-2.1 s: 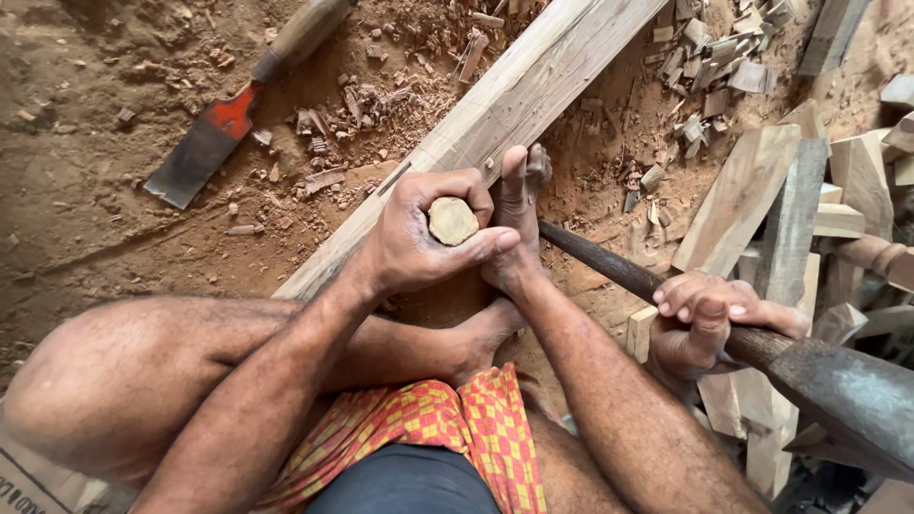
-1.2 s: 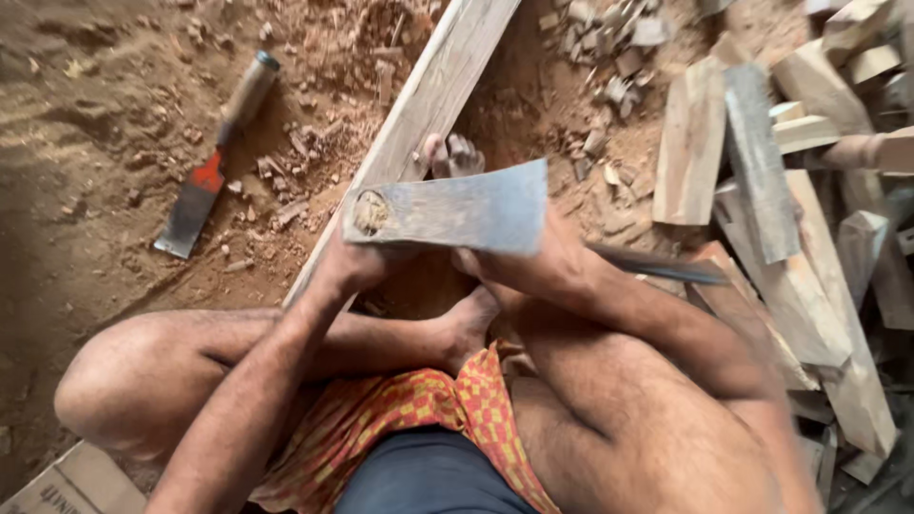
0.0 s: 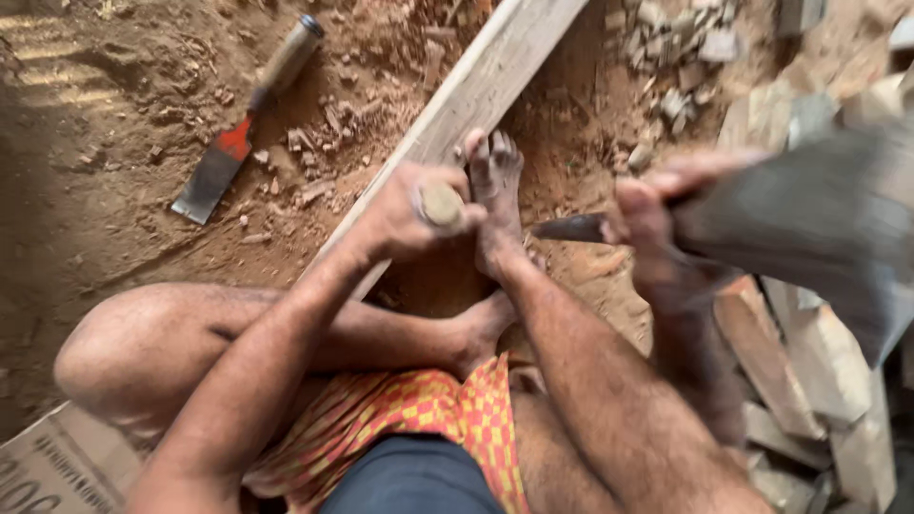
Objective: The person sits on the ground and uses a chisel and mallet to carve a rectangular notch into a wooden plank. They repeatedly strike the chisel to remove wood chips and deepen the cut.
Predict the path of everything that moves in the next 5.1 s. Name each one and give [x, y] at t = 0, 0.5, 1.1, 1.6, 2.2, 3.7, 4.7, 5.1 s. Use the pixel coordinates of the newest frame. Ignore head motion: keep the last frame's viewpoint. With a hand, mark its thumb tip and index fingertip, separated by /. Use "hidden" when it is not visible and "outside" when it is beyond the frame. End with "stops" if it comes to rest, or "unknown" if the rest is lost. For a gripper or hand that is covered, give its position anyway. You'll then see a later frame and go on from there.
wooden-handled narrow chisel: [438, 204] [402, 152] [400, 231] [407, 252] [415, 278] [389, 213] [461, 179] [471, 154]
dark-handled steel adze used as a mallet: [728, 221] [620, 277] [651, 280] [470, 238] [679, 279] [656, 290] [743, 280] [736, 275]
left hand: [482, 219]/[463, 214] [464, 174]/[437, 187] [451, 243]/[420, 244] [415, 232]/[398, 219] [451, 256]/[422, 255] [469, 226]/[438, 204] [491, 180]/[484, 188] [493, 157]/[486, 178]
right hand: [472, 145]/[475, 143] [472, 175]/[484, 158] [462, 159]/[461, 133] [460, 207]/[471, 187] [458, 150]/[466, 155] [480, 146]/[481, 158] [492, 164]/[465, 170] [484, 159]/[458, 165]

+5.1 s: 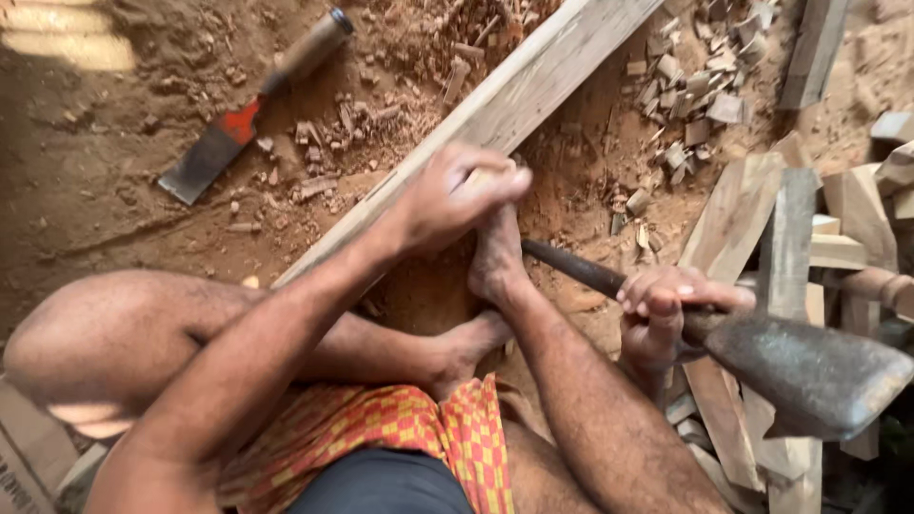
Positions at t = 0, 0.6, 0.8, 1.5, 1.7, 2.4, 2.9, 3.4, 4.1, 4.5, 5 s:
wooden-handled narrow chisel: [486, 178] [529, 169] [513, 198] [496, 192] [501, 170] [495, 185] [381, 304] [459, 223] [472, 185] [479, 175] [472, 164]
dark-handled steel adze used as a mallet: [721, 336] [751, 238] [648, 245] [748, 322] [797, 220] [723, 231] [626, 350] [683, 359] [637, 248] [586, 202] [715, 305]
left hand: [509, 186]/[496, 204] [558, 190]/[531, 182] [535, 221]/[523, 209] [528, 217]/[516, 203] [531, 187]/[526, 185] [518, 211]/[505, 200] [440, 273]/[411, 284] [497, 251]/[474, 245] [500, 219]/[465, 210] [497, 213]/[483, 204] [497, 193]/[474, 192]
right hand: [493, 182]/[465, 182] [467, 216]/[469, 195] [465, 238]/[476, 199] [463, 240]/[472, 207] [468, 232]/[476, 209] [496, 214]/[507, 177] [477, 197]/[471, 167] [474, 215]/[477, 162] [513, 229]/[515, 166] [484, 213]/[506, 183] [470, 225]/[493, 208]

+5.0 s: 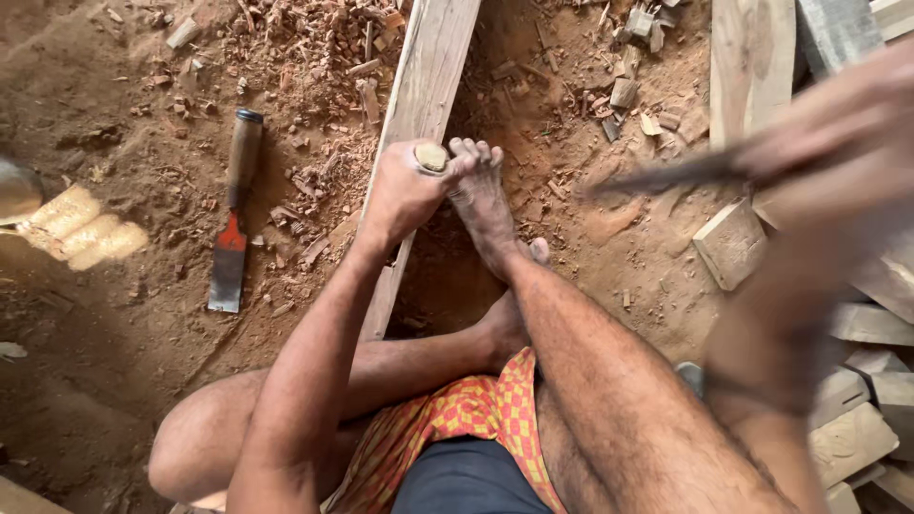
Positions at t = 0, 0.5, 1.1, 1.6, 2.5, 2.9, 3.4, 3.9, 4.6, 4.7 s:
wooden-handled narrow chisel: [430, 157] [397, 271] [338, 264] [331, 271] [321, 281] [324, 238] [346, 261] [387, 233] [448, 229] [448, 227]
dark-handled steel adze used as a mallet: [757, 157] [505, 167] [655, 236] [666, 180] [683, 172] [718, 235] [711, 215] [725, 235] [636, 212] [538, 212]
left hand: [466, 170]/[448, 179] [450, 242]/[424, 251] [380, 266]/[342, 258] [366, 304]/[332, 219] [415, 256]/[368, 248] [392, 201]/[361, 197] [424, 240]/[390, 165] [444, 226]/[423, 237] [480, 235]/[463, 232] [473, 228]/[467, 221]
right hand: [464, 208]/[481, 180] [488, 223]/[491, 185] [446, 170]/[428, 155] [458, 171]/[428, 149] [416, 161]/[428, 133] [450, 168]/[438, 144] [442, 156]/[454, 129] [457, 189]/[456, 144] [580, 186]/[601, 140] [574, 187]/[592, 148]

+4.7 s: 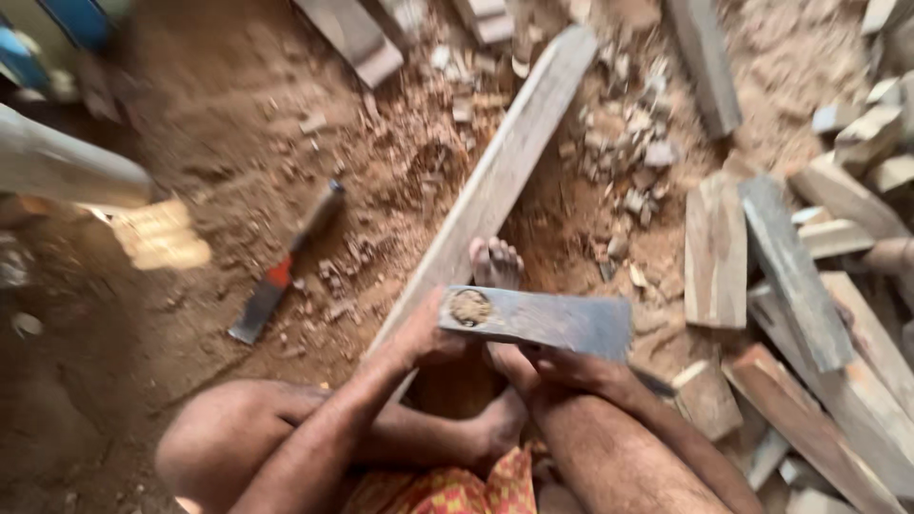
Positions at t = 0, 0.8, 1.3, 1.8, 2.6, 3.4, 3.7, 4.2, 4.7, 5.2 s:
wooden-handled narrow chisel: [467, 316] [469, 298] [469, 303] [463, 305] [413, 365] [415, 323] [414, 309] [436, 311] [464, 309] [485, 307]
dark-handled steel adze used as a mallet: [540, 328] [566, 284] [654, 291] [660, 307] [676, 347] [684, 359] [719, 391] [684, 356] [528, 335] [737, 282]
left hand: [487, 322]/[484, 315] [495, 319]/[485, 305] [496, 287]/[490, 287] [496, 298]/[489, 295] [426, 381]/[415, 400] [472, 344]/[436, 328] [458, 312]/[437, 318] [474, 318]/[456, 323] [478, 322]/[476, 314] [510, 324]/[495, 317]
right hand: [573, 314]/[592, 285] [527, 304]/[532, 294] [593, 268]/[615, 266] [467, 279]/[476, 243] [495, 263]/[476, 244] [481, 275]/[463, 245] [474, 276]/[468, 251] [475, 279]/[471, 241] [507, 305]/[502, 273] [466, 309]/[461, 291]

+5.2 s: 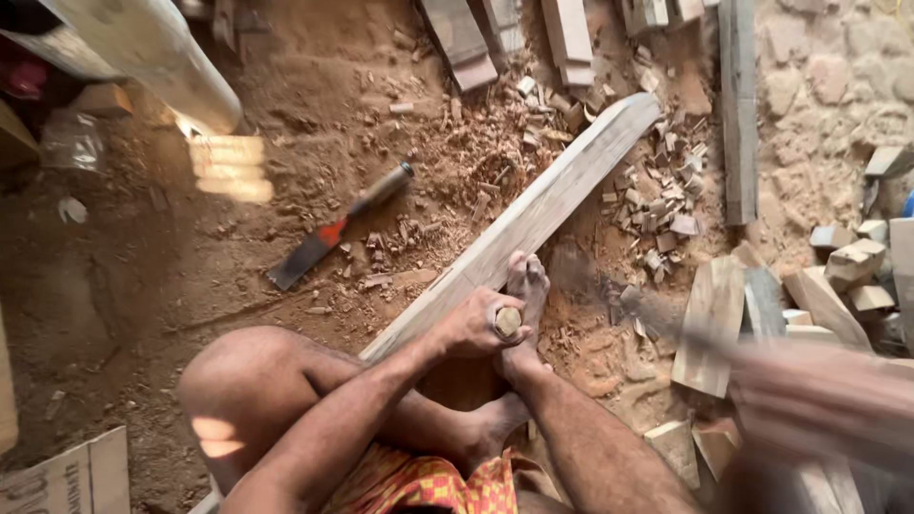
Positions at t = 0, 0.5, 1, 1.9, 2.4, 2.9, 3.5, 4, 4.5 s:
wooden-handled narrow chisel: [506, 321] [489, 297] [488, 297] [459, 361] [428, 355] [431, 345] [491, 250] [350, 310] [474, 274]
dark-handled steel adze used as a mallet: [743, 357] [656, 385] [667, 369] [687, 403] [685, 406] [683, 412] [726, 436] [726, 443] [691, 437]
left hand: [526, 343]/[511, 333] [532, 284]/[523, 296] [541, 278]/[525, 286] [531, 375]/[503, 378] [432, 369]/[436, 347] [419, 368]/[436, 349] [480, 277]/[498, 232] [405, 285]/[407, 274] [506, 298]/[494, 281]
right hand: [481, 319]/[482, 301] [578, 345]/[587, 342] [509, 271]/[500, 261] [510, 271]/[515, 249] [524, 283]/[517, 268] [514, 287]/[503, 266] [518, 276]/[527, 272] [512, 278]/[517, 285] [501, 281]/[504, 276]

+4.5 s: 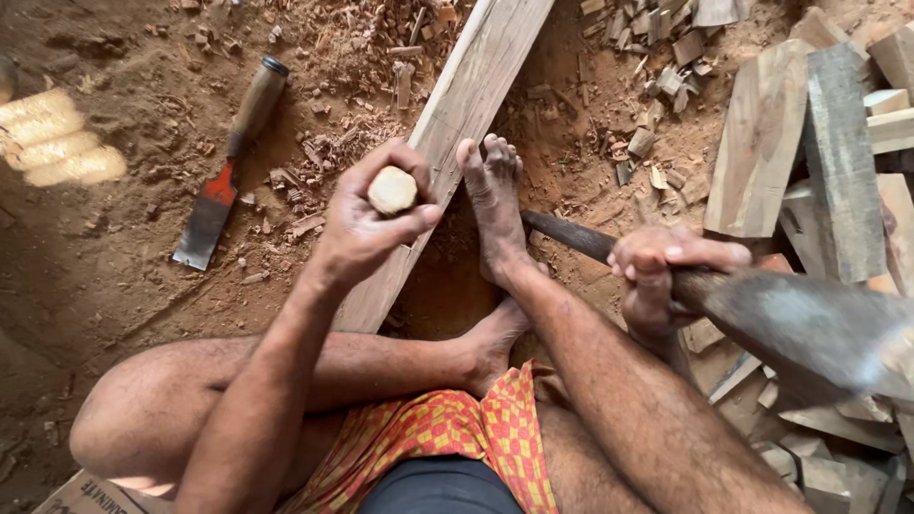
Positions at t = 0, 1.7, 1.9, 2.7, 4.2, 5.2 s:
wooden-handled narrow chisel: [391, 191] [446, 230] [439, 231] [390, 239] [456, 219] [456, 193]
dark-handled steel adze used as a mallet: [721, 300] [560, 214] [668, 217] [671, 291] [587, 225] [705, 240]
left hand: [443, 211]/[423, 190] [474, 241]/[475, 212] [497, 153]/[492, 151] [421, 295]/[390, 289] [479, 234]/[483, 216] [515, 159]/[501, 166]
right hand: [462, 167]/[472, 155] [475, 165]/[481, 131] [474, 172]/[480, 141] [480, 165]/[457, 126] [462, 194]/[470, 152] [467, 170]/[474, 135]

